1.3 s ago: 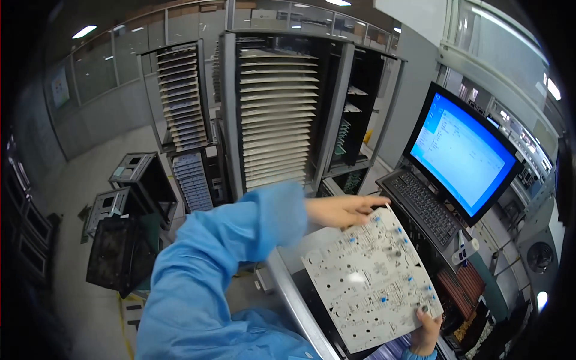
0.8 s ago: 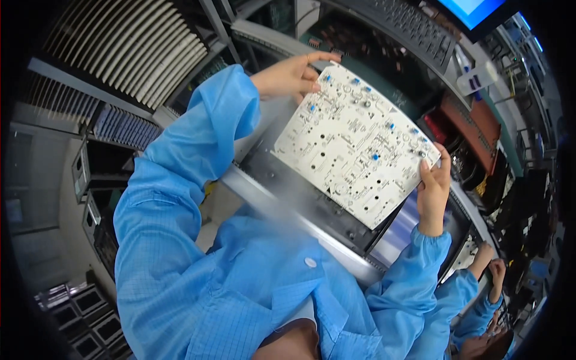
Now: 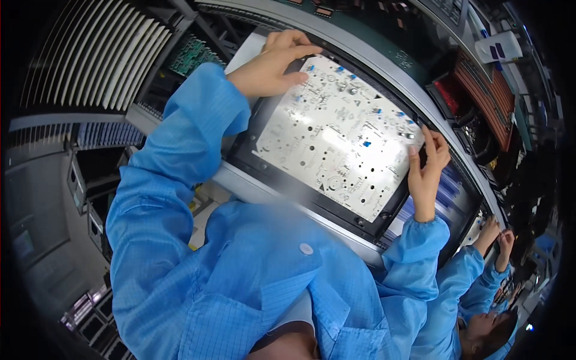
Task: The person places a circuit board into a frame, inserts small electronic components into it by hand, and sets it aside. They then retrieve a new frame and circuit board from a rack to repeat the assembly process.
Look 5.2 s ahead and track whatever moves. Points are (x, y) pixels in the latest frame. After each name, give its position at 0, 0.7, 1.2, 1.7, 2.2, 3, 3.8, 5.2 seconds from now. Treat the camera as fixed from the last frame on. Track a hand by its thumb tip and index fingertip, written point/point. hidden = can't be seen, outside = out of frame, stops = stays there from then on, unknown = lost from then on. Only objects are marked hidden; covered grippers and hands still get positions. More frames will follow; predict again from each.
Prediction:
left hand: (301, 73)/(320, 50) (328, 63)/(333, 55) (321, 59)/(328, 55) (307, 64)/(312, 55) (282, 131)/(296, 122) (269, 162)/(274, 147) (338, 20)/(322, 4) (301, 169)/(313, 159)
right hand: (414, 149)/(425, 130) (420, 123)/(421, 120) (426, 155)/(424, 144) (426, 149)/(428, 145) (388, 222)/(395, 217) (379, 231)/(379, 221) (406, 203)/(416, 189) (442, 120)/(447, 96)

